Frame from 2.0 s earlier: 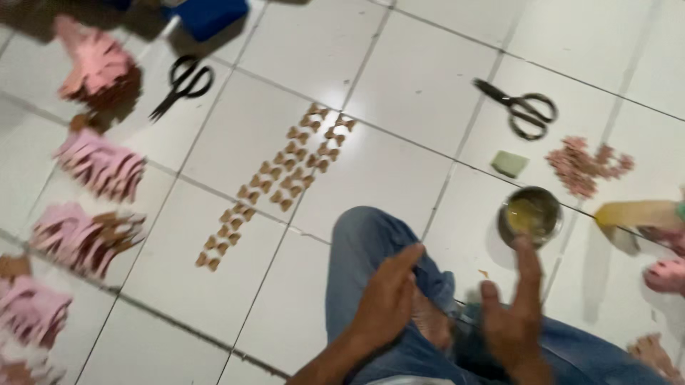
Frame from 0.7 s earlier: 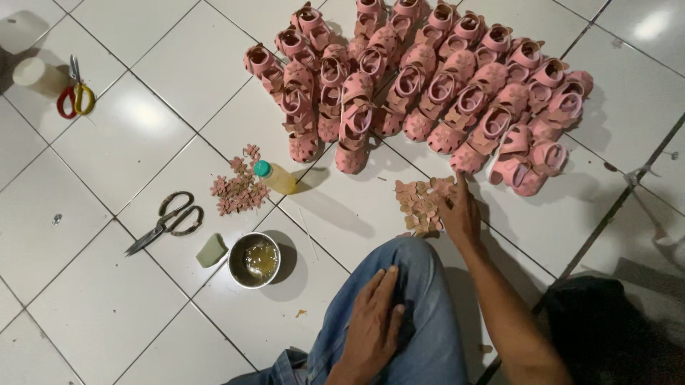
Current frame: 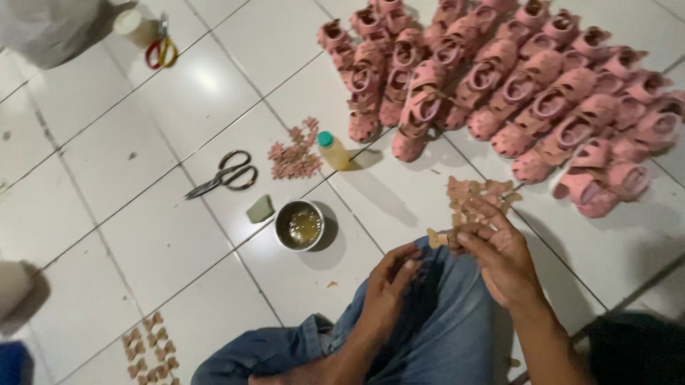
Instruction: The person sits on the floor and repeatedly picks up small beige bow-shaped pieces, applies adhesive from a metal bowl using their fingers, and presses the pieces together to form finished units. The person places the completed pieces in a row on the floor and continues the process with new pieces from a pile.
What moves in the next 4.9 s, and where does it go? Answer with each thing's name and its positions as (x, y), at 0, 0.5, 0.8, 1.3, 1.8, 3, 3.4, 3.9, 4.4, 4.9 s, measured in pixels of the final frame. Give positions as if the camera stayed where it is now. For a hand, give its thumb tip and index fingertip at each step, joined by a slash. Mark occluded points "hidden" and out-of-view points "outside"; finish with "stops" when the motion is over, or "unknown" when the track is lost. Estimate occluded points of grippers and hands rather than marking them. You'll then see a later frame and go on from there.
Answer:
small beige bow piece: (441, 238) (255, 324) (158, 356) (138, 369) outside outside outside outside outside outside
left hand: (412, 264)/(417, 249) (248, 330)/(255, 319) (151, 362)/(160, 348) (126, 377)/(143, 366) outside/(90, 384) outside outside outside outside outside
right hand: (463, 234)/(466, 203) (278, 300)/(277, 270) (174, 289)/(179, 258) (170, 305)/(175, 284) outside outside outside outside outside outside

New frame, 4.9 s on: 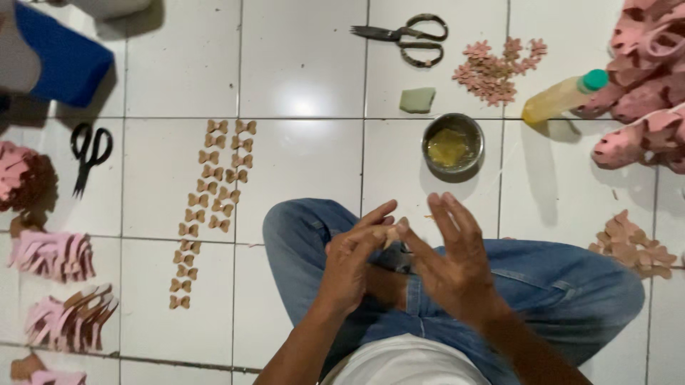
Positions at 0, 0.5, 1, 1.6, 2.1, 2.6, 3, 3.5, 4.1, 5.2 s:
small beige bow piece: (392, 232) (362, 210) (363, 204) (361, 204) (365, 187) (380, 194) (384, 212) (383, 210) (375, 212) (220, 222)
left hand: (379, 231)/(399, 226) (344, 202)/(357, 195) (337, 202)/(346, 198) (327, 211)/(331, 205) (312, 193)/(316, 185) (361, 213)/(364, 199) (346, 222)/(353, 219) (341, 223)/(354, 213) (332, 217)/(346, 218) (170, 230)/(173, 225)
right hand: (417, 250)/(401, 229) (414, 156)/(432, 124) (420, 173)/(428, 164) (414, 225)/(414, 195) (335, 170)/(367, 130) (361, 215)/(372, 181) (392, 245)/(391, 221) (376, 243)/(356, 227) (382, 251)/(358, 234) (268, 235)/(269, 229)

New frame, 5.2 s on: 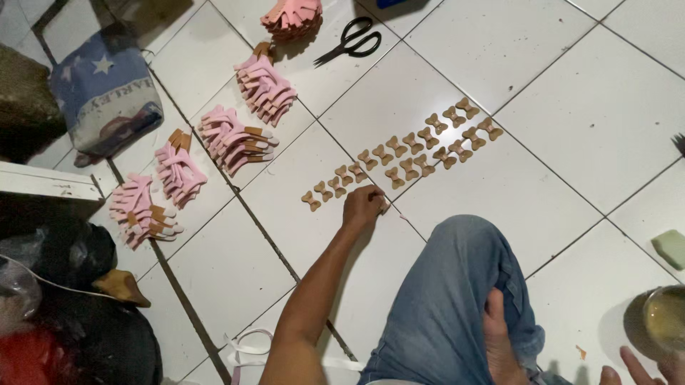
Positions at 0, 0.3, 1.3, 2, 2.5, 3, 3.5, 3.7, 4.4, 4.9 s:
small beige bow piece: (382, 201) (379, 180) (368, 184) stops
small beige bow piece: hidden hidden hidden hidden hidden hidden outside outside (582, 333) (619, 356)
left hand: (382, 195)/(385, 191) (373, 165)/(375, 156) (487, 271)/(484, 273) outside outside outside outside outside (583, 333)/(582, 324) (613, 350)/(609, 350)
right hand: (478, 292)/(468, 277) (469, 274)/(465, 259) (561, 373)/(612, 356) outside outside outside outside outside (674, 329)/outside (666, 381)/outside

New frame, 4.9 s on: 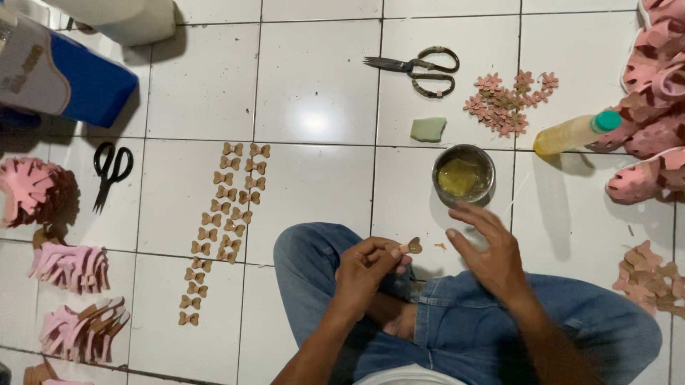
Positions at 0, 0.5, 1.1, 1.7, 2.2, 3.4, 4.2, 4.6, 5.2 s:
small beige bow piece: (407, 248) (427, 285) (418, 287) (417, 286) (412, 284) (380, 244) (370, 221) (385, 248) (382, 254)
left hand: (398, 249)/(402, 248) (409, 279)/(424, 277) (404, 282)/(418, 277) (401, 277)/(418, 276) (395, 275)/(413, 279) (363, 245)/(383, 238) (360, 230)/(370, 228) (373, 250)/(385, 240) (370, 261)/(383, 254)
right hand: (447, 235)/(449, 212) (452, 295)/(451, 275) (439, 310)/(421, 296) (441, 290)/(454, 254) (434, 303)/(423, 285) (447, 251)/(448, 226) (440, 209)/(443, 197) (408, 271)/(392, 254) (402, 276)/(381, 258)

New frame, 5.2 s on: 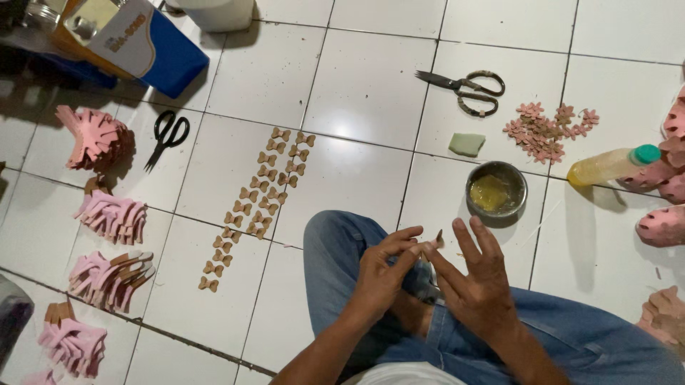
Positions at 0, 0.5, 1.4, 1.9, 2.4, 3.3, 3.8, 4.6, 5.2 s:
small beige bow piece: (432, 244) (315, 229) (247, 238) (248, 247) stops
left hand: (417, 250)/(428, 247) (305, 238)/(307, 233) (222, 247)/(205, 227) (269, 255)/(272, 236) (424, 318)/(428, 300) (476, 290)/(475, 281) (471, 290)/(460, 286) (428, 263)/(430, 266) (514, 292)/(516, 282)
right hand: (442, 271)/(428, 249) (455, 247)/(462, 212) (348, 247)/(338, 252) (352, 244)/(353, 231) (404, 293)/(440, 239) outside outside outside outside

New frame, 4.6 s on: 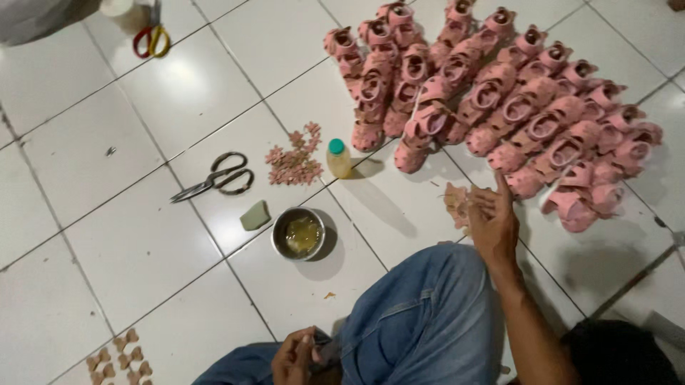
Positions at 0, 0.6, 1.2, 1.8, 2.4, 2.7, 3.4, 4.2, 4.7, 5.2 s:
small beige bow piece: hidden hidden (393, 297) (323, 339) (269, 345) (273, 336) (283, 356) (253, 365) (234, 351) (235, 350)
left hand: (309, 332)/(315, 330) (378, 289)/(375, 277) (380, 309)/(387, 305) (313, 345)/(318, 336) (257, 356)/(268, 344) (260, 349)/(272, 338) (269, 372)/(277, 346) (238, 379)/(249, 356) (224, 367)/(233, 346) (222, 368)/(239, 345)
right hand: (471, 201)/(498, 165) (475, 176)/(484, 145) (412, 299)/(423, 274) (328, 305)/(322, 274) (291, 263)/(292, 242) (301, 295)/(295, 277) (302, 371)/(269, 375) (305, 291)/(299, 266) (284, 271)/(287, 246) (302, 278)/(309, 264)

